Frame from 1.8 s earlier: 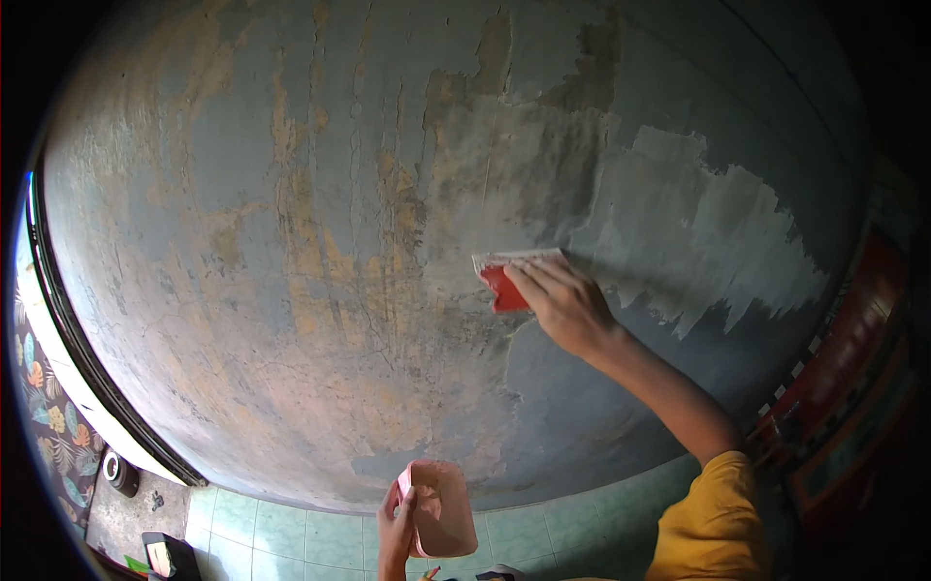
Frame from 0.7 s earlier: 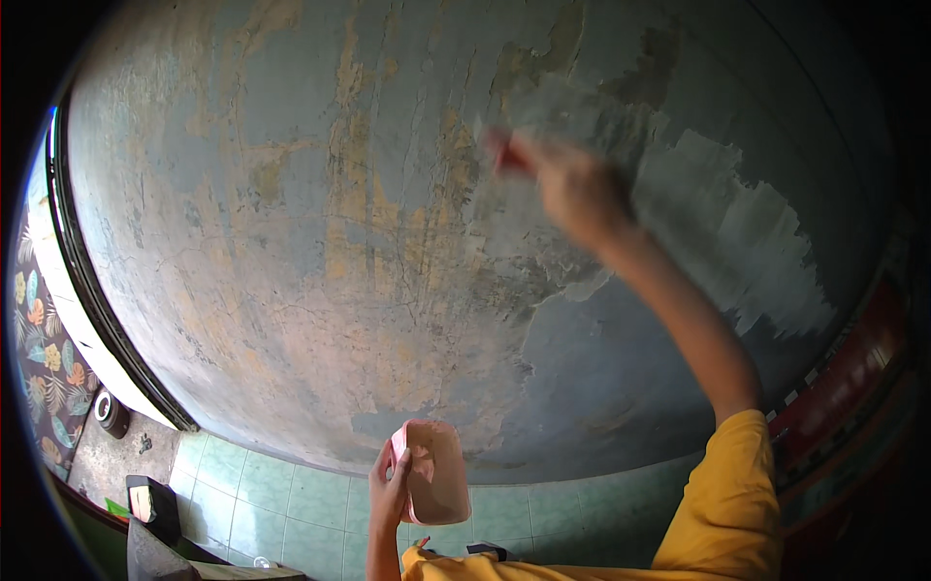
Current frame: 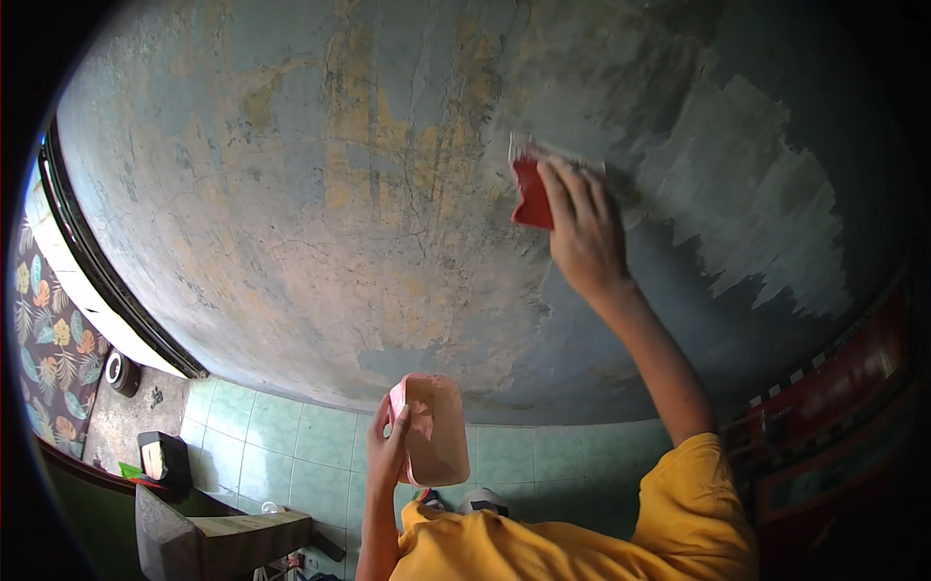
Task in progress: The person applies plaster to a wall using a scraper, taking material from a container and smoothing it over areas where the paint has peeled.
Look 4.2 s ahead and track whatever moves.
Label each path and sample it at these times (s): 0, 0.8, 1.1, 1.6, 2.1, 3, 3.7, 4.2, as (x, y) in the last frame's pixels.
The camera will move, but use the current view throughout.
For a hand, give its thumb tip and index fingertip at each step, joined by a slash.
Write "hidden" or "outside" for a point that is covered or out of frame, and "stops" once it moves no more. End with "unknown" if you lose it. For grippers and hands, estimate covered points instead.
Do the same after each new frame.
red plastic scraper: (540, 187) (532, 250) (551, 265) (543, 276) (527, 271) (492, 273) (532, 406) (562, 413)
pink rectangular plaster container: (431, 430) (431, 433) (441, 429) (449, 430) (445, 430) (437, 431) (450, 403) (533, 416)
left hand: (403, 406)/(396, 392) (407, 408)/(396, 395) (419, 404)/(406, 388) (428, 404)/(416, 390) (425, 405)/(413, 390) (410, 408)/(402, 394) (410, 393)/(406, 367) (522, 422)/(485, 393)
right hand: (556, 201)/(548, 160) (556, 257)/(544, 227) (566, 274)/(558, 246) (563, 274)/(550, 246) (552, 273)/(534, 245) (501, 281)/(491, 254) (543, 393)/(543, 388) (564, 423)/(567, 414)

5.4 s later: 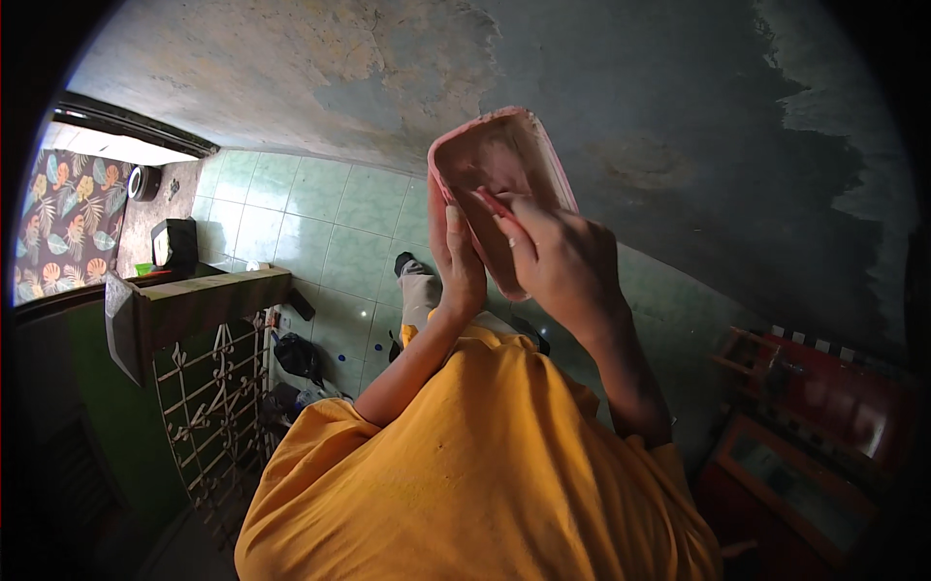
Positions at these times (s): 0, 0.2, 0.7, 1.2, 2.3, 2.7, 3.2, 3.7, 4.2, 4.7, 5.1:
red plastic scraper: (495, 205) (540, 173) (552, 220) (564, 219) (545, 211) (580, 201) (544, 117) hidden hidden hidden hidden
pink rectangular plaster container: (499, 186) (502, 195) (521, 221) (528, 219) (508, 215) (493, 202) (436, 150) (407, 126) (397, 126) (398, 131) (403, 137)
left hand: (444, 203)/(447, 164) (453, 194)/(440, 156) (496, 204)/(465, 181) (511, 205)/(472, 178) (467, 197)/(460, 168) (439, 166)/(447, 140) (380, 109)/(415, 97) (349, 94)/(388, 79) (341, 100)/(377, 85) (345, 103)/(381, 92) (348, 105)/(381, 92)
right hand: (517, 206)/(521, 199) (547, 189)/(550, 176) (545, 227)/(554, 219) (560, 223)/(562, 206) (551, 206)/(566, 202) (596, 185)/(594, 187) (566, 109)/(556, 104) unknown

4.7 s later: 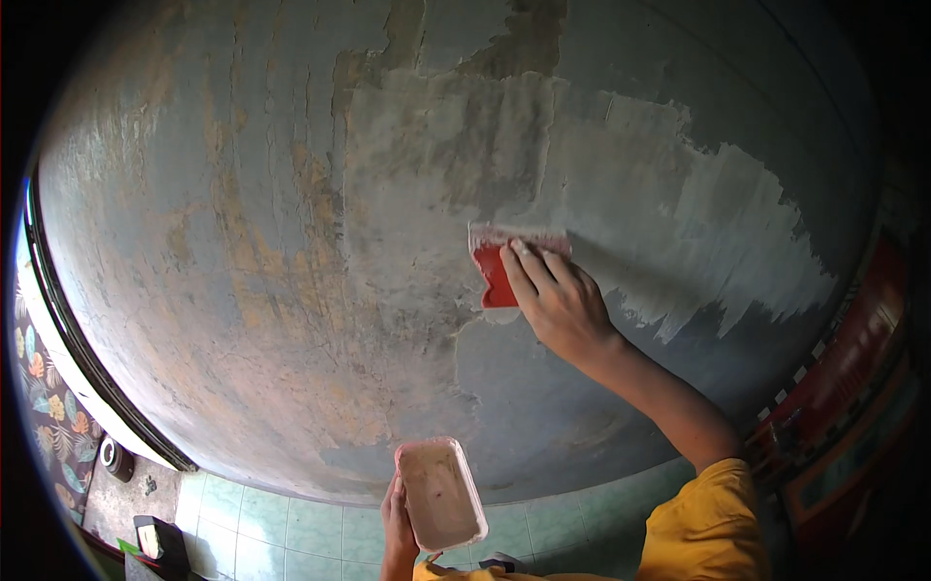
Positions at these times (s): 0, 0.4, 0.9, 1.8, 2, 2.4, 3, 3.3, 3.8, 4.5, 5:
red plastic scraper: (508, 261) (502, 245) (499, 247) (551, 440) (510, 493) (546, 518) (604, 479) (612, 481) (592, 512) (535, 565) (525, 467)
pink rectangular plaster container: (441, 492) (446, 496) (446, 503) (453, 487) (464, 493) (483, 511) (529, 530) (535, 531) (538, 538) (492, 531) (448, 497)
left hand: (397, 479)/(413, 465) (401, 481)/(413, 465) (401, 488)/(415, 471) (406, 462)/(423, 450) (418, 464)/(437, 453) (438, 486)/(453, 476) (510, 504)/(485, 483) (536, 502)/(499, 480) (553, 506)/(518, 481) (495, 492)/(482, 494) (418, 467)/(428, 463)
right hand: (530, 263)/(514, 231) (526, 262)/(507, 228) (520, 267)/(502, 236) (546, 461)/(544, 446) (528, 500)/(522, 484) (557, 521)/(550, 509) (615, 468)/(614, 451) (618, 468)/(614, 455) (601, 495)/(589, 480) (537, 548)/(523, 545) (545, 456)/(528, 441)

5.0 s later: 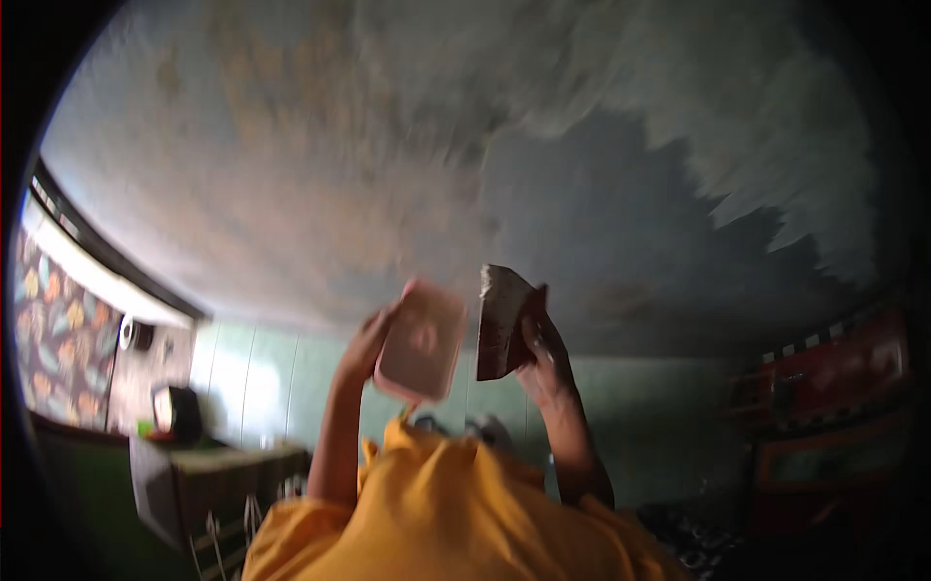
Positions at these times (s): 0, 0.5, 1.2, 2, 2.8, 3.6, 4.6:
red plastic scraper: (508, 321) outside (557, 83) (523, 13) outside (539, 113) outside
pink rectangular plaster container: (422, 341) (415, 334) (415, 339) (403, 352) (413, 361) stops
left hand: (391, 302)/(407, 299) (382, 296)/(403, 292) (381, 300)/(401, 299) (378, 315)/(397, 314) (384, 323)/(404, 325) (390, 325)/(410, 322) (396, 327)/(414, 324)
right hand: (532, 313)/(520, 290) (674, 8)/outside (581, 94)/(563, 53) (575, 35)/outside (710, 1)/outside (560, 136)/(547, 99) (667, 14)/outside

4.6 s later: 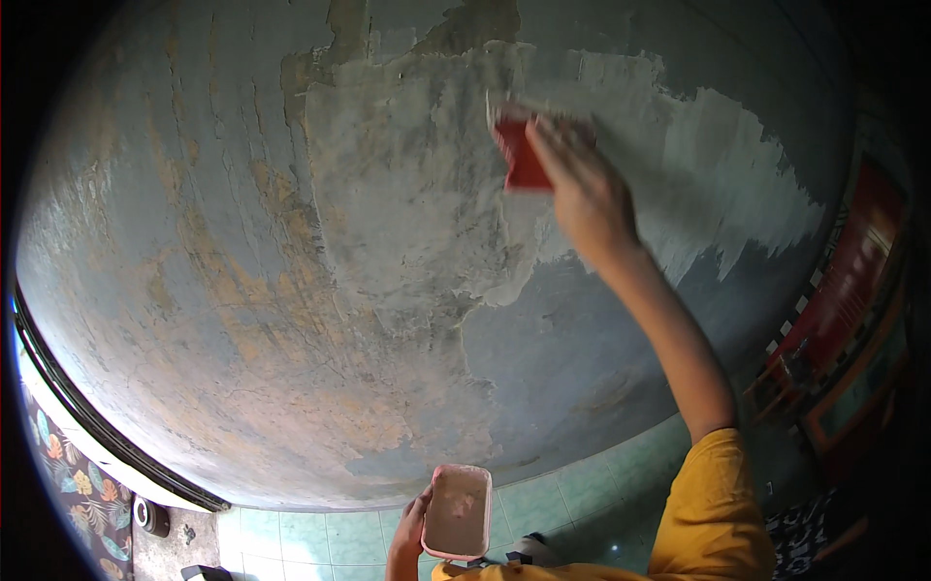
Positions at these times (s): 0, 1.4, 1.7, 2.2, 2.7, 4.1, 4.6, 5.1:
red plastic scraper: (527, 145) (532, 314) (566, 97) (561, 66) (548, 107) (599, 106) (612, 82) (611, 83)
pink rectangular plaster container: (457, 511) (447, 518) (453, 515) (473, 514) (472, 520) (451, 516) (475, 517) (485, 523)
left hand: (425, 490)/(439, 483) (415, 494)/(430, 491) (423, 491)/(437, 484) (437, 494)/(452, 487) (436, 502)/(450, 494) (413, 497)/(429, 488) (438, 499)/(452, 488) (450, 505)/(463, 495)
right hand: (562, 162)/(537, 120) (556, 310)/(538, 288) (606, 115)/(575, 71) (605, 84)/(567, 45) (593, 120)/(562, 87) (630, 136)/(608, 99) (639, 125)/(623, 82) (641, 120)/(622, 86)

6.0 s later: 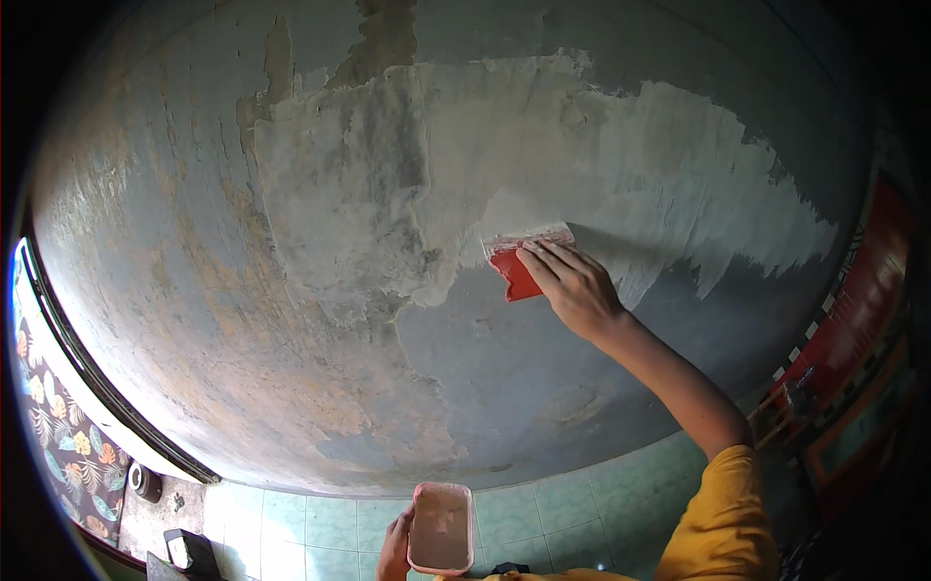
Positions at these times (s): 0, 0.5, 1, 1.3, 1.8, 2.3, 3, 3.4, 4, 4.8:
red plastic scraper: (519, 261) (539, 258) (560, 234) (606, 106) (595, 147) (569, 191) (573, 356) (603, 414) (578, 458) (575, 449)
pink rectangular plaster container: (441, 527) (450, 527) (452, 523) (446, 507) (439, 504) (444, 503) (515, 477) (544, 463) (552, 475) (535, 477)
left hand: (407, 507)/(422, 499) (417, 504)/(432, 498) (418, 497)/(434, 494) (417, 478)/(434, 476) (413, 477)/(429, 473) (421, 476)/(436, 473) (477, 459)/(482, 446) (506, 452)/(491, 433) (522, 479)/(496, 456) (497, 480)/(482, 459)
right hand: (550, 245)/(529, 226) (567, 247)/(547, 225) (585, 242)/(568, 212) (634, 148)/(611, 108) (633, 174)/(607, 139) (608, 200)/(588, 176) (585, 350)/(577, 347) (615, 405)/(607, 401) (583, 465)/(588, 453) (583, 434)/(579, 432)

